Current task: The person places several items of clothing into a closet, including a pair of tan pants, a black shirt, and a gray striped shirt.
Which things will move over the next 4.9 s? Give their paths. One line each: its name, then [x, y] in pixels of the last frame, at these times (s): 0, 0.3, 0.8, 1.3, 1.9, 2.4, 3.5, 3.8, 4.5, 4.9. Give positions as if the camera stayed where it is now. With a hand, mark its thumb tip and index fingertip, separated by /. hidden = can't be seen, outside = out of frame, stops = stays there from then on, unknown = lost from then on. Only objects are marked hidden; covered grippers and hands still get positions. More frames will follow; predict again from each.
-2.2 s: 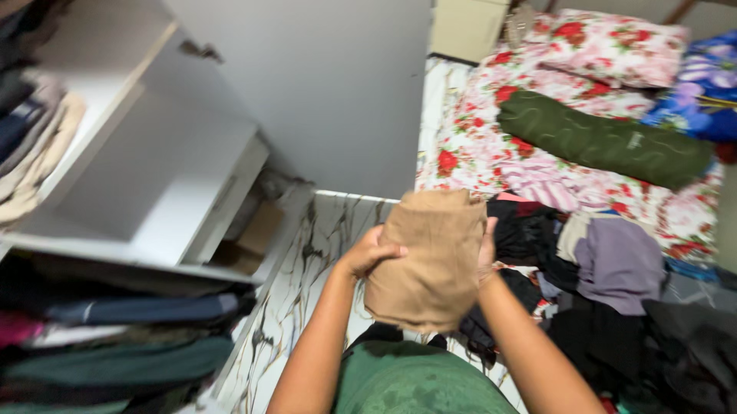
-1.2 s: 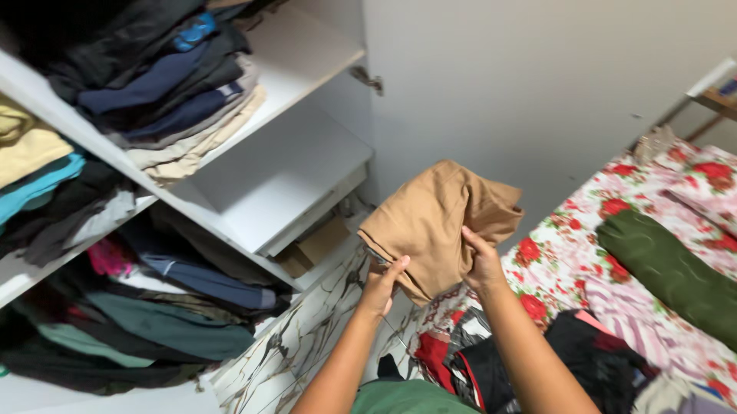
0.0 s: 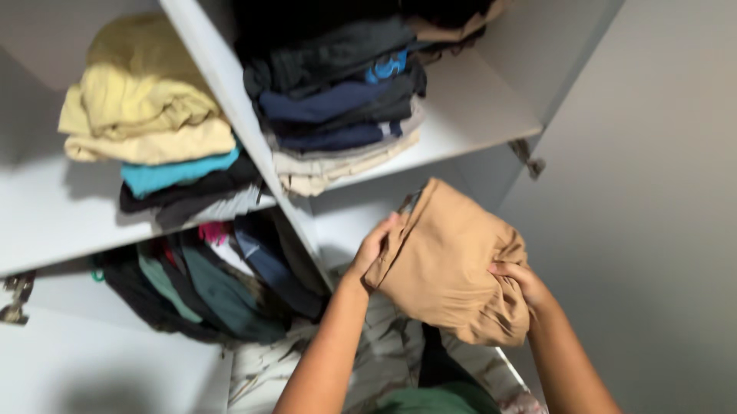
tan folded pants: [451, 262] [476, 159] [489, 32] [502, 1] outside outside outside outside outside outside
left hand: [394, 211]/[420, 218] [375, 151]/[417, 142] [414, 69]/[429, 54] [444, 30]/[438, 26] [424, 27]/[420, 17] [425, 66]/[407, 53] [428, 65]/[400, 46] [429, 58]/[406, 39] [426, 112]/[411, 80] [388, 199]/[397, 180]
right hand: [493, 267]/[474, 255] [512, 194]/[491, 179] [520, 77]/[498, 69] [538, 46]/[516, 27] outside outside outside outside outside [439, 135]/[454, 116]

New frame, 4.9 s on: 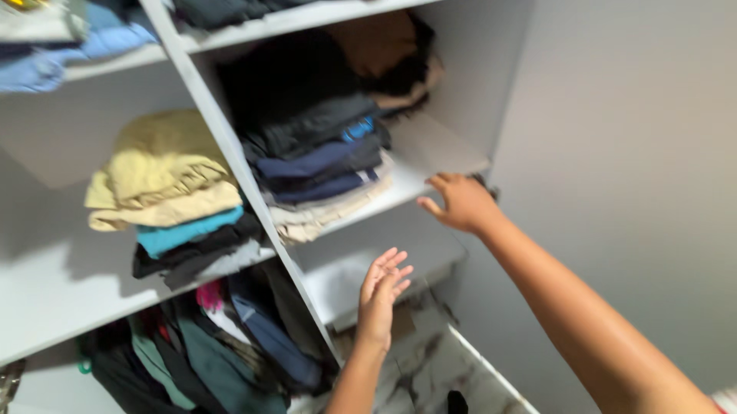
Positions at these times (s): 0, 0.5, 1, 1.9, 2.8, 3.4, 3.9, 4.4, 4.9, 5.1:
left hand: [392, 270]/[395, 250] [454, 395]/[461, 380] outside outside outside outside outside outside outside outside
right hand: [422, 204]/[430, 185] outside/[489, 409] outside outside outside outside outside outside outside outside

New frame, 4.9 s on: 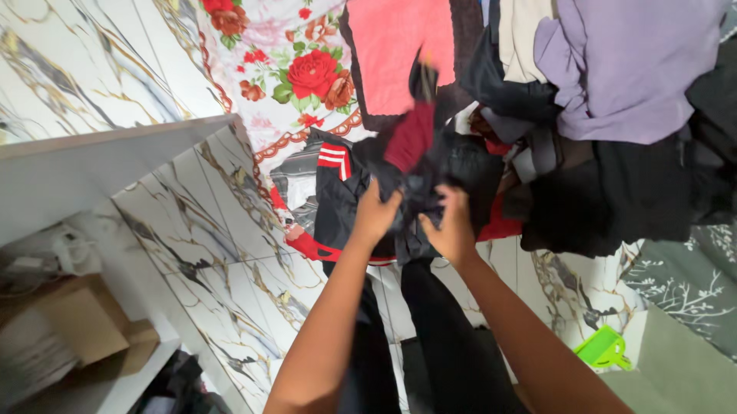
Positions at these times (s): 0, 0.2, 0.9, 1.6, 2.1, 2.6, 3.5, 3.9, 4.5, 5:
black shorts with yellow stripes: [412, 167] [411, 235] [439, 334] [494, 413] outside outside [484, 351] [475, 382] [501, 370] outside
left hand: [397, 189]/[385, 173] [414, 243]/[403, 222] outside/[413, 393] outside outside outside outside outside outside outside
right hand: [421, 217]/[438, 185] [428, 245]/[439, 199] [476, 339]/[457, 317] outside outside outside [676, 385]/[662, 351] [694, 406]/[689, 371] [646, 386]/[632, 344] outside

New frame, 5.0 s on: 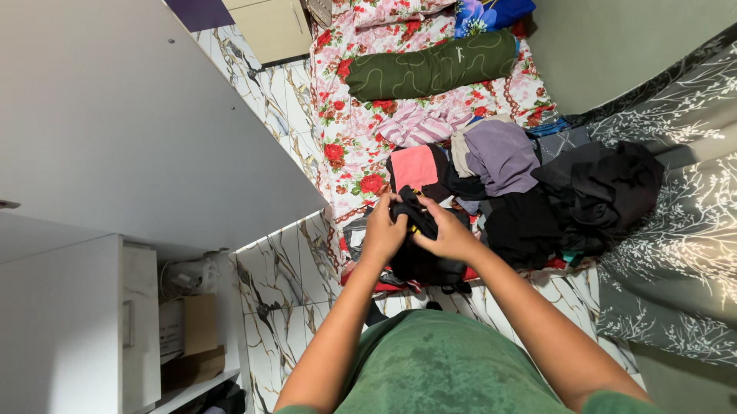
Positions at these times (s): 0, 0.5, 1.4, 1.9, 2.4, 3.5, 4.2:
black shorts with yellow stripes: [421, 239] [438, 242] [424, 230] [421, 264] [418, 237] [400, 265] [350, 250]
left hand: [403, 214]/[397, 201] [421, 271]/[424, 237] [387, 227]/[388, 217] [420, 244]/[418, 234] [373, 223]/[368, 221] [375, 260]/[382, 246] [293, 277]/[316, 261]
right hand: [416, 237]/[417, 200] [447, 189]/[438, 168] [460, 210]/[455, 203] [422, 260]/[417, 230] [435, 221]/[424, 209] [417, 247]/[407, 237] [369, 224]/[365, 216]

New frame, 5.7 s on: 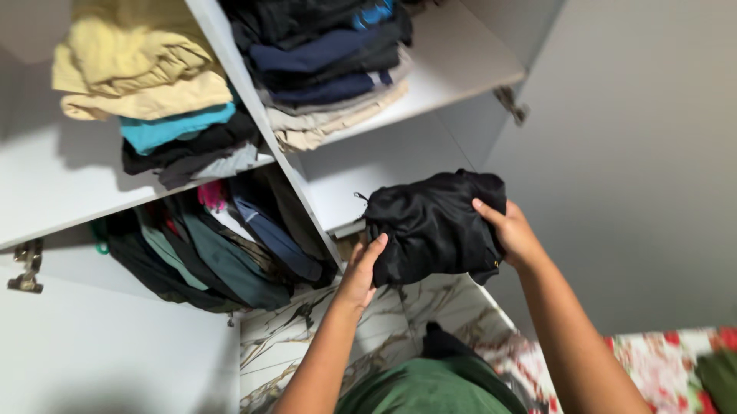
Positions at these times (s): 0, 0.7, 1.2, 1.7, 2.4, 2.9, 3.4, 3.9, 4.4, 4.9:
black shorts with yellow stripes: [435, 228] [365, 85] [327, 2] outside outside outside [323, 5] [323, 5] [323, 5] hidden
left hand: [382, 238]/[391, 229] [335, 107]/[294, 94] [301, 2]/outside outside outside outside [301, 1]/outside [399, 135]/[389, 99] [419, 314]/[424, 287] [454, 411]/[471, 392]
right hand: [477, 201]/[470, 196] [399, 29]/[390, 29] outside outside outside outside outside [413, 127]/[414, 96] [471, 341]/[479, 315] outside

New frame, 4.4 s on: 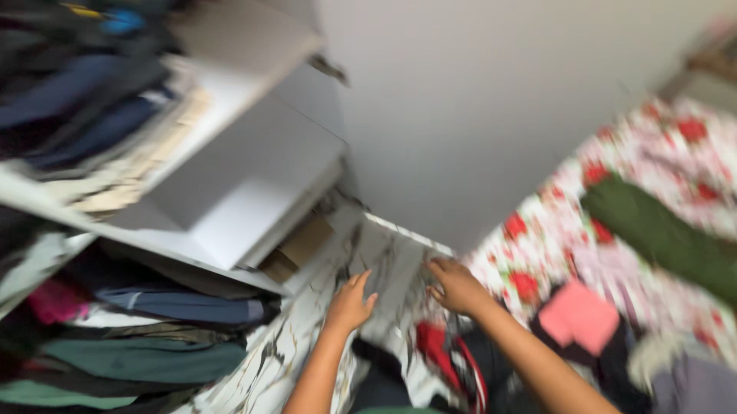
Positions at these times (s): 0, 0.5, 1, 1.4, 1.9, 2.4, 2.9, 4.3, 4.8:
black garment with red and white striped trim: [478, 362] [478, 362] [478, 362] [478, 362] [478, 362] [475, 312] [478, 309] [558, 375] outside
left hand: [375, 297]/[367, 269] [454, 354]/[459, 328] [435, 349]/[441, 321] [442, 337]/[449, 325] [464, 337]/[468, 328] [463, 315]/[467, 307] [465, 312]/[472, 305] [547, 381]/[559, 354] [581, 354]/[586, 359]
right hand: [431, 290]/[425, 263] [511, 379]/[525, 357] outside outside [503, 382]/[510, 375] [484, 344]/[488, 340] [479, 338]/[479, 337] [605, 392]/[601, 377] outside

